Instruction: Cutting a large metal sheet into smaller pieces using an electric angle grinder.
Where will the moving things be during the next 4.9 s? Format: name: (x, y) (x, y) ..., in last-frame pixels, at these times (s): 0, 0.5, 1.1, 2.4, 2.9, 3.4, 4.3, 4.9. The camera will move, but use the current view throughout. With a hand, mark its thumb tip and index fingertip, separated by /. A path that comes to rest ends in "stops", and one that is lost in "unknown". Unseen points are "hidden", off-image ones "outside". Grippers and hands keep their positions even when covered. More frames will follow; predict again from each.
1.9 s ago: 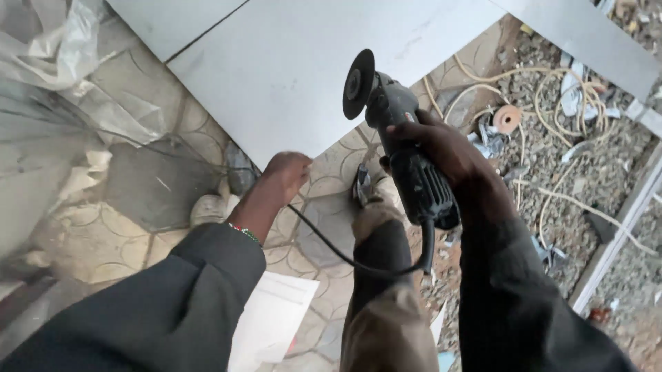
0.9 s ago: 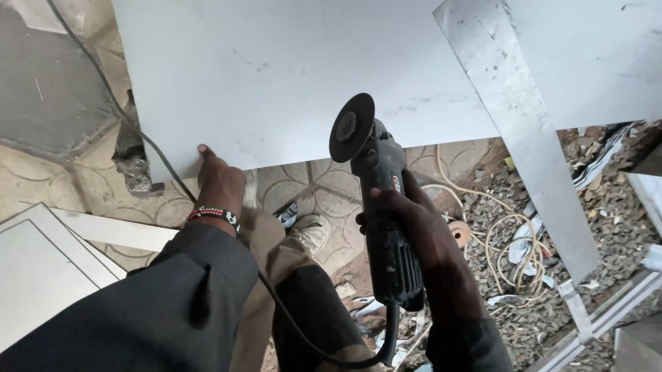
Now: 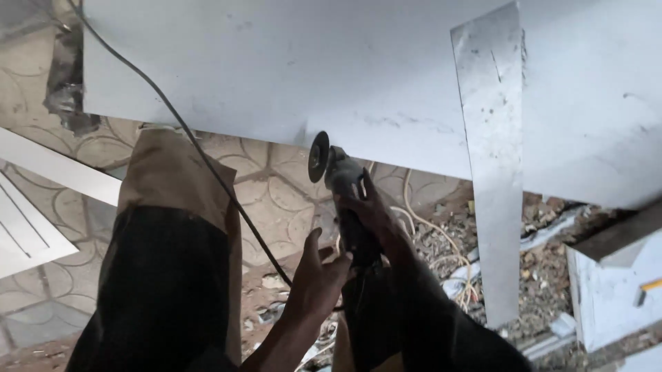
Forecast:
angle grinder: (350, 196) (342, 202) (338, 196) (334, 174) (332, 163) (324, 173) (324, 169) (328, 156)
left hand: (348, 252)/(322, 228) (358, 253)/(344, 208) (356, 244)/(336, 206) (341, 232)/(332, 194) (334, 224)/(330, 182) (330, 231)/(341, 210) (336, 224)/(336, 202) (338, 214)/(341, 189)
right hand: (338, 197)/(365, 168) (336, 203)/(354, 172) (324, 195)/(350, 169) (329, 178)/(352, 151) (324, 166)/(332, 144) (314, 177)/(321, 163) (320, 172)/(327, 157) (324, 161)/(328, 141)

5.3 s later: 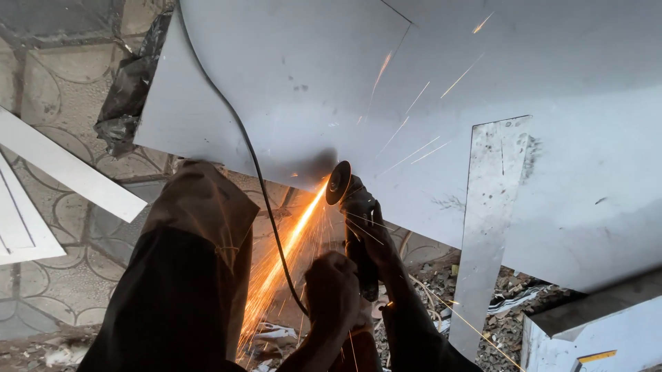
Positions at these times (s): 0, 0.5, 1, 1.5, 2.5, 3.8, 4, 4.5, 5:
angle grinder: (359, 222) (362, 214) (366, 208) (369, 197) (355, 223) (361, 208) (364, 196) (363, 205) (369, 196)
left hand: (341, 271)/(356, 271) (306, 211)/(310, 213) (303, 207)/(310, 207) (305, 206)/(310, 205) (297, 206)/(305, 208) (297, 210)/(306, 207) (299, 211)/(304, 216) (303, 204)/(308, 207) (300, 202)/(309, 204)
right hand: (349, 219)/(358, 204) (342, 218)/(352, 196) (336, 203)/(373, 180) (345, 194)/(376, 171) (335, 219)/(369, 198) (347, 202)/(380, 181) (348, 183)/(353, 170) (342, 201)/(380, 181) (354, 191)/(385, 174)

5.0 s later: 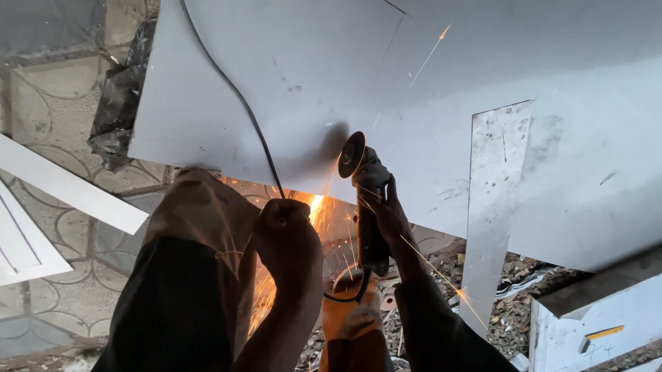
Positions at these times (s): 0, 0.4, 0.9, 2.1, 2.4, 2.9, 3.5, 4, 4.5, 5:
angle grinder: (370, 196) (373, 188) (376, 179) (382, 197) (376, 199) (373, 192) (375, 181) (377, 171) (384, 160) (387, 151)
right hand: (355, 194)/(386, 172) (359, 187)/(391, 165) (361, 178)/(398, 154) (367, 201)/(405, 175) (358, 203)/(396, 175) (358, 188)/(392, 167) (356, 182)/(391, 160) (367, 177)/(377, 164) (374, 152)/(385, 145) (376, 150)/(392, 134)

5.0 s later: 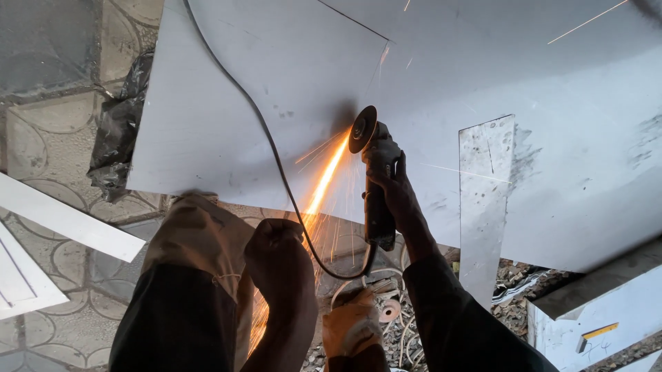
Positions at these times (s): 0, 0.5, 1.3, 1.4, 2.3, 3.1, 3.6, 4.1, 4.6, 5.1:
angle grinder: (379, 173) (380, 167) (367, 196) (372, 194) (375, 181) (381, 169) (388, 152) (391, 140) (396, 132) (398, 119)
left hand: (292, 248)/(303, 232) (292, 250)/(303, 233) (293, 245)/(305, 230) (293, 246)/(307, 232) (299, 226)/(312, 217) (291, 220)/(306, 211) (286, 221)/(301, 211) (287, 227)/(301, 209) (289, 225)/(303, 211) (287, 220)/(301, 206)
right hand: (368, 173)/(383, 156) (372, 162)/(372, 148) (359, 201)/(371, 179) (362, 194)/(376, 176) (367, 182)/(380, 163) (371, 169)/(382, 149) (374, 152)/(386, 136) (380, 139)/(391, 125) (385, 130)/(399, 114) (388, 116)/(398, 103)

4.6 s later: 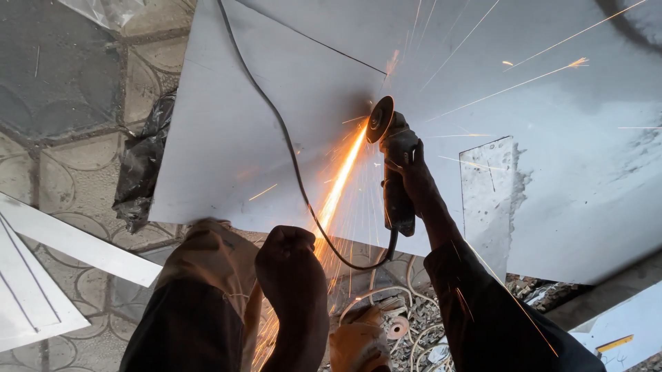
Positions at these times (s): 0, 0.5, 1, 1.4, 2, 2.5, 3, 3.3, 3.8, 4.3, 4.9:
angle grinder: (398, 161) (400, 150) (404, 138) (406, 127) (410, 112) (383, 192) (390, 176) (390, 181) (396, 167) (399, 159) (398, 155)
left hand: (304, 257)/(316, 243) (302, 253)/(314, 239) (303, 252)/(316, 238) (301, 252)/(313, 238) (301, 249)/(313, 237) (291, 247)/(300, 241) (290, 261)/(302, 246) (292, 251)/(304, 243) (293, 250)/(305, 239) (295, 252)/(305, 246) (294, 244)/(304, 237)
right hand: (388, 160)/(400, 144) (390, 149)/(400, 134) (396, 137)/(407, 120) (396, 123)/(407, 113) (404, 108)/(411, 94) (376, 192)/(385, 174) (380, 172)/(392, 159) (381, 179)/(390, 163) (385, 163)/(395, 154) (390, 153)/(398, 153) (389, 154)/(399, 140)

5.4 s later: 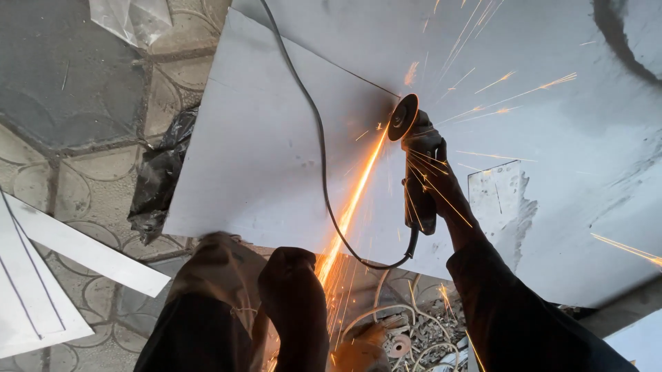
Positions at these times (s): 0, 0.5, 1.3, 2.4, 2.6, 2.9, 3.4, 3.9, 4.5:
angle grinder: (419, 160) (421, 155) (422, 156) (438, 222) (467, 205) (441, 189) (406, 62) (352, 325) outside
square metal piece with peeled black film: hidden hidden (281, 154) (281, 154) (281, 154) (278, 153) (56, 143) outside (107, 255)
left hand: (305, 276)/(319, 262) (307, 277)/(320, 264) (310, 271)/(324, 260) (388, 259)/(381, 255) (266, 219)/(236, 199) (205, 193)/(174, 167) outside outside (186, 323)/(116, 327)
right hand: (416, 160)/(417, 152) (412, 156)/(420, 140) (414, 155)/(425, 142) (442, 214)/(430, 203) (467, 197)/(456, 176) (439, 183)/(429, 161) (400, 54)/(376, 15) (337, 339)/(337, 289) outside

